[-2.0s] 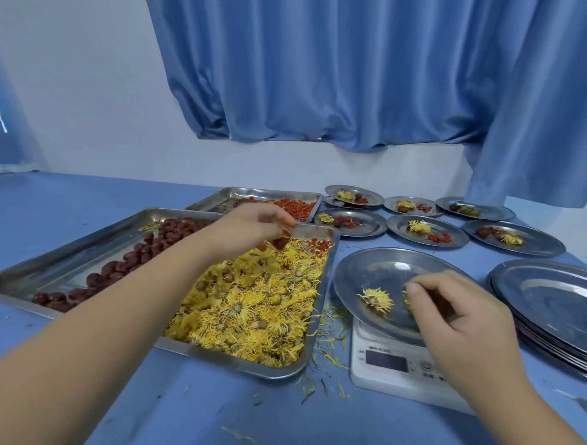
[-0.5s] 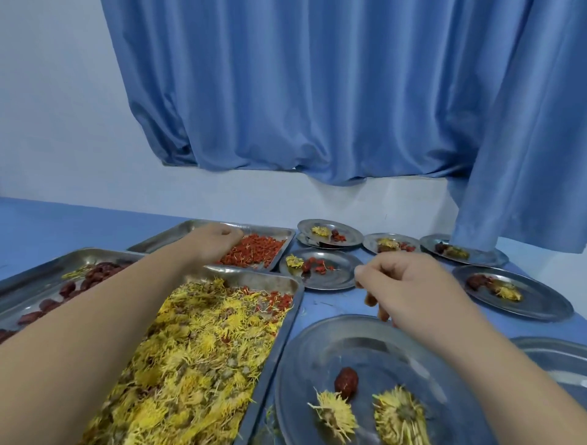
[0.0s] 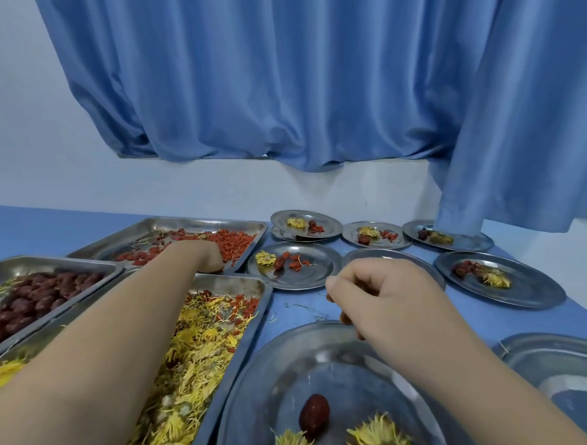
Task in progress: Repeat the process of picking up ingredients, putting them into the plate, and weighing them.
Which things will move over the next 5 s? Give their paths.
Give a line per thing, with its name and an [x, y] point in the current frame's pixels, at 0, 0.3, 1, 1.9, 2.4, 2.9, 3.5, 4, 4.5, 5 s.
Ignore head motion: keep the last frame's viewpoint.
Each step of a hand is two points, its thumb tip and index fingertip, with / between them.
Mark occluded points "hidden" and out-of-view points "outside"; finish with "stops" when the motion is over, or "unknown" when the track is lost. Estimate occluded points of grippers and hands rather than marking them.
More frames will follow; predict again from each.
pinch of goji berries: hidden hidden [208, 260] [336, 335] [336, 355] [332, 372] [340, 370] [345, 379] stops
left hand: [215, 263]/[212, 266] [221, 264]/[220, 268] [217, 255]/[223, 252] [353, 325]/[371, 327] [363, 352]/[378, 350] [371, 349]/[371, 351] [339, 348]/[379, 351] [349, 357]/[375, 331] [356, 363]/[375, 334] [267, 348]/[297, 325]
right hand: [327, 276]/[342, 304] [325, 276]/[339, 306] [324, 279]/[339, 310] [393, 214]/[391, 245] [412, 243]/[421, 281] [485, 342]/[516, 401] outside outside outside outside

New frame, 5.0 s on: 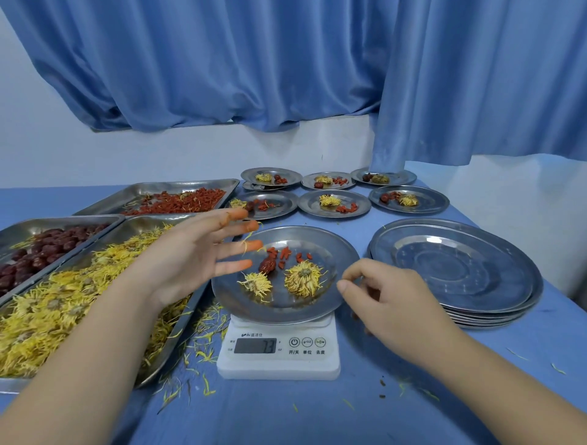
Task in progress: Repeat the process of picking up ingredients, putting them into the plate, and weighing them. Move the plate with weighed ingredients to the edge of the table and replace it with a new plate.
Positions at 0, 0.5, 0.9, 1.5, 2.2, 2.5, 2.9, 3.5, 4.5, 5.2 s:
round steel plate: [286, 273] [286, 273] [290, 231] [259, 178] [257, 200] [255, 201] [245, 202] stops
round steel plate: [453, 264] [453, 264] [453, 264] [453, 264] [453, 264] [453, 264] [453, 264] [453, 264] [454, 257] [409, 240]
dried red date: [267, 265] [267, 265] [267, 229] [247, 177] [248, 198] [248, 198] [239, 199] [237, 198] [244, 201] [244, 201]
pinch of goji berries: [288, 256] [288, 256] [288, 222] [258, 174] [260, 198] [260, 197] [250, 200] [247, 199] [253, 201] [253, 201]
left hand: [231, 216]/[250, 213] [182, 211]/[202, 207] [140, 207]/[166, 199] [119, 216]/[151, 202] [115, 217]/[142, 200] [119, 215]/[146, 200] [122, 216]/[150, 200] [143, 217]/[168, 207] [214, 229]/[235, 227] [207, 229]/[225, 226]
right hand: [339, 283]/[344, 294] [334, 291]/[330, 284] [333, 233]/[333, 225] [279, 186]/[276, 178] [270, 210]/[273, 205] [268, 213]/[269, 208] [261, 215]/[257, 214] [266, 211]/[271, 213] [404, 293]/[398, 278] [401, 256]/[402, 264]

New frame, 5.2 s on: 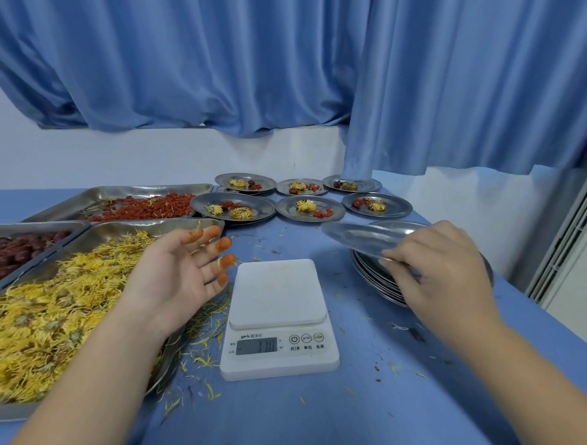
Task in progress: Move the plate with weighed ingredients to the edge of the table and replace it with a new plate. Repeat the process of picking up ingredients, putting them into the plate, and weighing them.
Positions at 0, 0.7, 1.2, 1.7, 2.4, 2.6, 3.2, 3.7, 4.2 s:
round steel plate: [390, 240] [288, 283] [278, 277] stops
left hand: [203, 233]/[221, 230] [189, 234]/[199, 228] [187, 236]/[198, 230] [193, 236]/[205, 230] [188, 231]/[199, 227] [176, 225]/[189, 221] [107, 209]/[121, 215] [95, 286]/[113, 269] [98, 247]/[117, 236]
right hand: [389, 254]/[390, 261] [313, 310]/[318, 317] [321, 332]/[324, 324] [312, 364]/[317, 343] [303, 351]/[310, 340] [305, 339]/[316, 337] [263, 309]/[295, 332] [273, 325]/[309, 346] [280, 319]/[313, 342]

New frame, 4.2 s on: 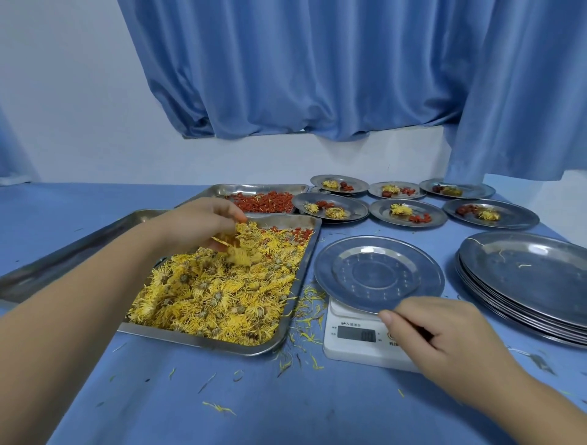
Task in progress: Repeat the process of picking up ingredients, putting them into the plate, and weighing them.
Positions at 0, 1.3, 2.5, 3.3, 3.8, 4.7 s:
bunch of yellow chrysanthemums: [240, 244] [235, 246] [367, 266] stops
left hand: [234, 231]/[246, 224] [238, 239]/[234, 245] [350, 218]/[362, 228] [152, 218]/[155, 226] [137, 259]/[159, 258] [343, 260]/[356, 254]
right hand: [387, 310]/[418, 339] [387, 312]/[429, 336] [402, 298]/[441, 328] [276, 296]/[288, 310] [279, 299]/[286, 311] [416, 219]/[399, 232]

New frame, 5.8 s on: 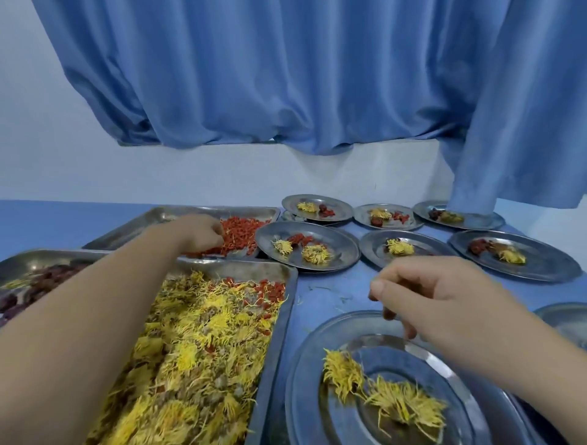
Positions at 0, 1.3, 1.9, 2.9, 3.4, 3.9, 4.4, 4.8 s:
pinch of goji berries: hidden [222, 225] [222, 219] [391, 337] [400, 357] [395, 368] stops
left hand: [222, 239]/[223, 237] [219, 235]/[225, 227] [220, 227]/[226, 220] [401, 316]/[430, 318] [417, 307]/[423, 325] [392, 320]/[406, 309] [385, 290]/[395, 303] [375, 323]/[406, 302]
right hand: [373, 283]/[378, 302] [385, 277]/[386, 300] [387, 272]/[398, 299] [518, 208]/[516, 244] [466, 278]/[485, 303] [455, 292]/[462, 310] [476, 326]/[494, 356] outside

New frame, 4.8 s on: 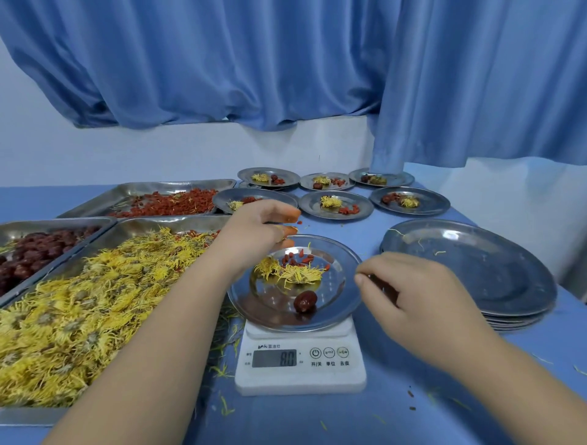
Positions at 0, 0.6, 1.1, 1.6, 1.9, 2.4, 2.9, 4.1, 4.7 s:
round steel plate: [296, 283] [296, 283] [296, 283] [300, 282] [308, 255] [321, 174] [320, 151] [311, 176] [290, 161]
bunch of yellow chrysanthemums: [289, 273] [289, 273] [289, 273] [290, 272] [297, 246] [310, 170] [316, 150] [311, 173] [290, 161]
dried red date: [305, 301] [305, 301] [305, 301] [308, 300] [320, 272] [327, 181] [315, 154] [297, 173] [277, 160]
pinch of goji berries: [298, 260] [298, 260] [298, 260] [298, 259] [306, 235] [321, 166] hidden hidden hidden
left hand: [285, 232]/[300, 215] [297, 220]/[303, 223] [242, 203]/[255, 207] [239, 209]/[248, 211] [247, 190]/[259, 193] [229, 146]/[243, 145] [216, 158]/[235, 152] [228, 162]/[245, 161] [269, 174]/[288, 179]
right hand: [361, 278]/[363, 293] [362, 281]/[363, 298] [353, 289]/[364, 298] [356, 292]/[359, 289] [370, 264]/[377, 256] [375, 176]/[388, 167] [351, 157]/[347, 151] [326, 170]/[335, 168] [383, 198]/[381, 187]

